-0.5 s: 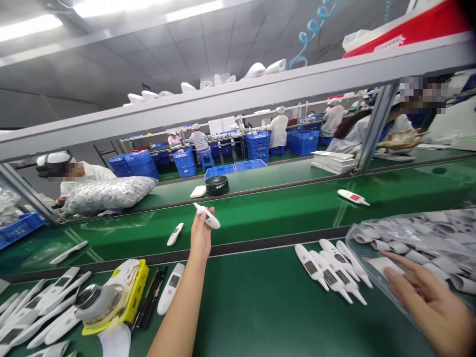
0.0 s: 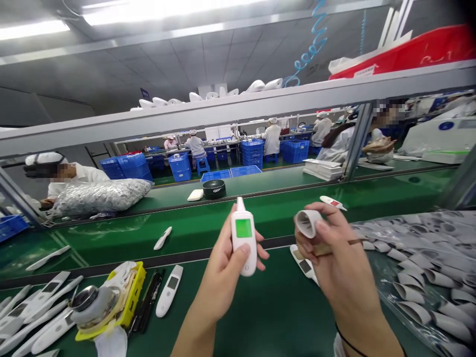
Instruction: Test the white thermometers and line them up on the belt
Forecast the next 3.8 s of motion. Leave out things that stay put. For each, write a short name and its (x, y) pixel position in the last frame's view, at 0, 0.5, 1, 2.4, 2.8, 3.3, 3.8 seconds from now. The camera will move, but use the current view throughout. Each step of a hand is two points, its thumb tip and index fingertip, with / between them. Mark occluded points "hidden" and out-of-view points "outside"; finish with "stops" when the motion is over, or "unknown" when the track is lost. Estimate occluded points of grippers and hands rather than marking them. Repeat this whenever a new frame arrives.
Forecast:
white thermometer: (243, 238) (267, 258) (269, 258) (248, 246) (245, 251) (254, 257) (247, 244)
white probe cap: (308, 223) (276, 222) (276, 226) (252, 215) (256, 218) (263, 223) (249, 217)
thin pry tool: (344, 245) (328, 249) (312, 254) (263, 240) (258, 245) (292, 247) hidden
silver coin battery: hidden hidden hidden (251, 239) (247, 241) (265, 240) (252, 243)
left hand: (249, 235)/(249, 214) (282, 261)/(260, 215) (284, 261)/(259, 216) (248, 229)/(258, 230) (247, 228)/(251, 245) (258, 254)/(266, 229) (255, 248)/(245, 213)
right hand: (311, 215)/(306, 212) (279, 224)/(272, 214) (276, 230)/(270, 217) (261, 238)/(267, 252) (257, 240)/(267, 254) (269, 240)/(266, 243) (258, 249)/(250, 256)

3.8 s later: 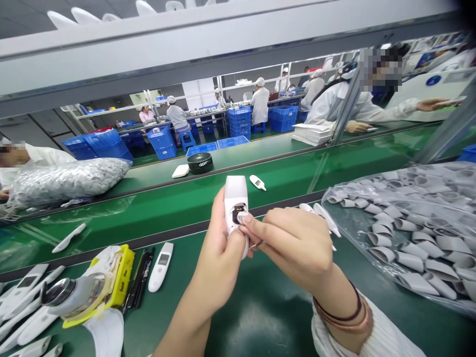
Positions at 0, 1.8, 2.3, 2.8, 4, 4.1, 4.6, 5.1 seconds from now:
white thermometer: (237, 216) (237, 191) (159, 215) stops
white thermometer: (257, 182) (257, 182) (241, 181) (253, 180) (263, 233) (263, 235) (270, 228) (243, 209)
white probe cap: (236, 186) (227, 194) (208, 198) (168, 206) stops
white probe cap: hidden (369, 239) (379, 225) hidden (272, 200) (272, 201) (272, 200) (244, 185)
thin pry tool: hidden hidden hidden hidden (314, 218) (313, 219) (304, 209) (297, 199)
left hand: (245, 222)/(234, 184) (221, 207)/(215, 200) (228, 191)/(225, 185) (239, 189)/(237, 185) (278, 241)/(252, 197) (279, 242)/(252, 198) (275, 236)/(262, 247) (244, 213)/(236, 202)
right hand: (250, 224)/(240, 232) (362, 235)/(363, 236) (361, 217)/(370, 225) unknown

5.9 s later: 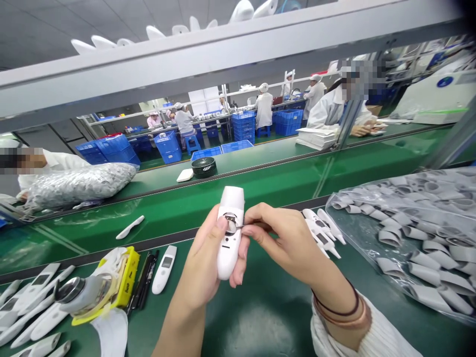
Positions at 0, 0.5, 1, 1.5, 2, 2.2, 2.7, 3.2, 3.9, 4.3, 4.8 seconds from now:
white thermometer: (230, 234) (242, 244) (237, 230) (240, 226) (250, 222) (246, 223) (259, 241) (261, 220) (198, 213) stops
white thermometer: (295, 233) (295, 233) (295, 233) (295, 233) (295, 233) (295, 233) (295, 233) (295, 233) (297, 235) (272, 222) (265, 235)
white probe cap: (233, 197) (250, 208) (237, 197) (240, 200) (250, 203) (245, 204) (262, 208) (270, 210) (204, 207) stops
white probe cap: hidden hidden hidden hidden hidden hidden hidden hidden (345, 217) (339, 205) (295, 195)
thin pry tool: (242, 227) (269, 231) (310, 237) (273, 264) (276, 216) (280, 220) hidden hidden hidden hidden hidden
silver coin battery: (230, 225) (243, 236) (263, 227) (242, 232) (251, 236) (255, 237) (262, 240) hidden hidden hidden hidden
left hand: (229, 211)/(241, 226) (246, 248)/(257, 209) (243, 236)/(235, 195) (247, 239)/(232, 195) (256, 244)/(240, 197) (262, 243)/(247, 199) (266, 252)/(259, 204) (254, 229)/(254, 204) (298, 235)/(298, 225) (282, 225)/(283, 223) (282, 243)/(270, 206)
right hand: (241, 222)/(246, 229) (254, 225)/(240, 232) (262, 229)/(260, 225) (240, 239)/(241, 242) (243, 242)/(253, 222) (249, 247)/(250, 221) (370, 226)/(377, 221) (377, 224)/(370, 218) (358, 219)/(354, 212) (359, 202)/(350, 203) (308, 186)/(301, 181)

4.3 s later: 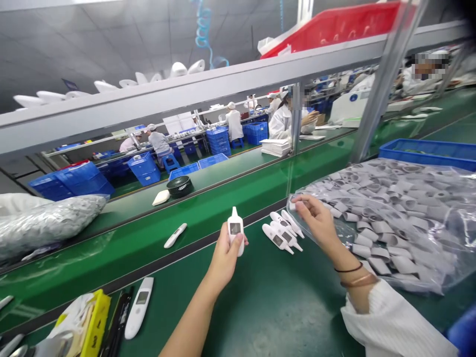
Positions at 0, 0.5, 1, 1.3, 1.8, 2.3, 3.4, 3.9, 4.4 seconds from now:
white thermometer: (235, 232) (219, 246) (227, 252) (226, 253) (223, 256) (223, 255) (156, 297) stops
white thermometer: (277, 238) (277, 238) (277, 238) (277, 238) (277, 238) (277, 238) (277, 238) (254, 232) (218, 247)
white probe cap: (295, 204) (256, 202) (252, 215) (253, 214) (258, 205) (254, 212) (164, 275) stops
white probe cap: hidden hidden hidden hidden hidden hidden hidden (307, 184) (254, 202)
left hand: (242, 233)/(245, 231) (225, 251)/(221, 220) (235, 256)/(220, 217) (235, 257)/(218, 217) (234, 261)/(211, 219) (234, 258)/(212, 216) (245, 249)/(254, 236) (262, 234)/(262, 230) (228, 249)/(233, 238)
right hand: (295, 202)/(292, 203) (237, 201)/(236, 196) (223, 214)/(215, 208) (223, 214)/(214, 209) (230, 202)/(222, 203) (225, 214)/(216, 211) (312, 212)/(318, 210) (296, 180)/(302, 185) (261, 185)/(247, 194)

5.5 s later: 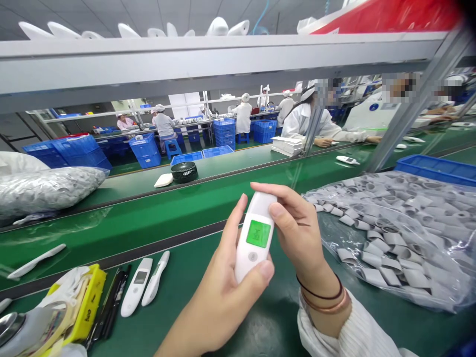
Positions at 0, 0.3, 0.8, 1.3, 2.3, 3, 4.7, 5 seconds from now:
white thermometer: (256, 238) (258, 237) (252, 235) (250, 234) (217, 218) (232, 235) (234, 229) (234, 216)
white probe cap: (263, 204) (264, 205) (258, 206) (257, 205) (218, 191) (241, 204) (237, 201) (241, 200)
thin pry tool: (304, 224) (307, 222) (293, 221) (293, 223) (232, 217) hidden hidden hidden
silver coin battery: hidden hidden hidden hidden (218, 220) (229, 229) (234, 225) hidden
left hand: (265, 252)/(243, 202) (263, 247)/(251, 207) (264, 244)/(248, 252) (256, 243)/(246, 251) (216, 212)/(222, 201) (232, 232)/(239, 202) (237, 235)/(229, 196) (237, 227)/(232, 194)
right hand: (265, 201)/(248, 189) (268, 200)/(252, 190) (257, 203)/(243, 192) (255, 203)/(243, 193) (236, 214)/(243, 227) (238, 223)/(228, 232) (325, 235)/(331, 233) (332, 225)/(331, 221)

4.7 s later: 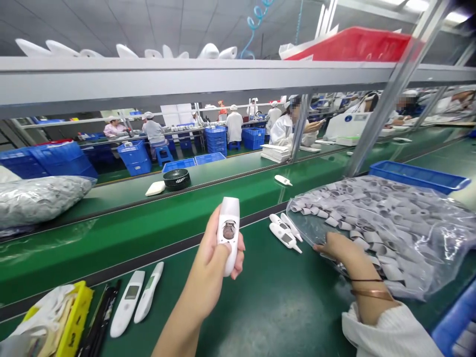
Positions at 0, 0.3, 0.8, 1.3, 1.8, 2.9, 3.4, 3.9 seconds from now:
white thermometer: (228, 236) (228, 223) (190, 223) (173, 233) stops
white thermometer: (285, 237) (285, 237) (285, 237) (287, 243) (242, 230) (236, 235) (236, 232) (219, 232)
white probe cap: (231, 207) (234, 207) (194, 220) (182, 225) stops
white probe cap: hidden hidden (319, 222) (322, 220) (284, 203) (242, 209) (243, 209) (231, 204)
left hand: (232, 241)/(223, 203) (232, 233)/(226, 201) (203, 222)/(197, 216) (288, 246)/(285, 238) (247, 237)/(246, 219) (249, 242)/(242, 224) (246, 241)/(234, 252) (208, 213)/(223, 207)
right hand: (314, 237)/(319, 235) (319, 228)/(318, 224) (313, 222)/(310, 219) (326, 221)/(321, 216) (286, 202)/(281, 198) (243, 205)/(231, 197) (243, 203)/(230, 198) (233, 214)/(234, 226)

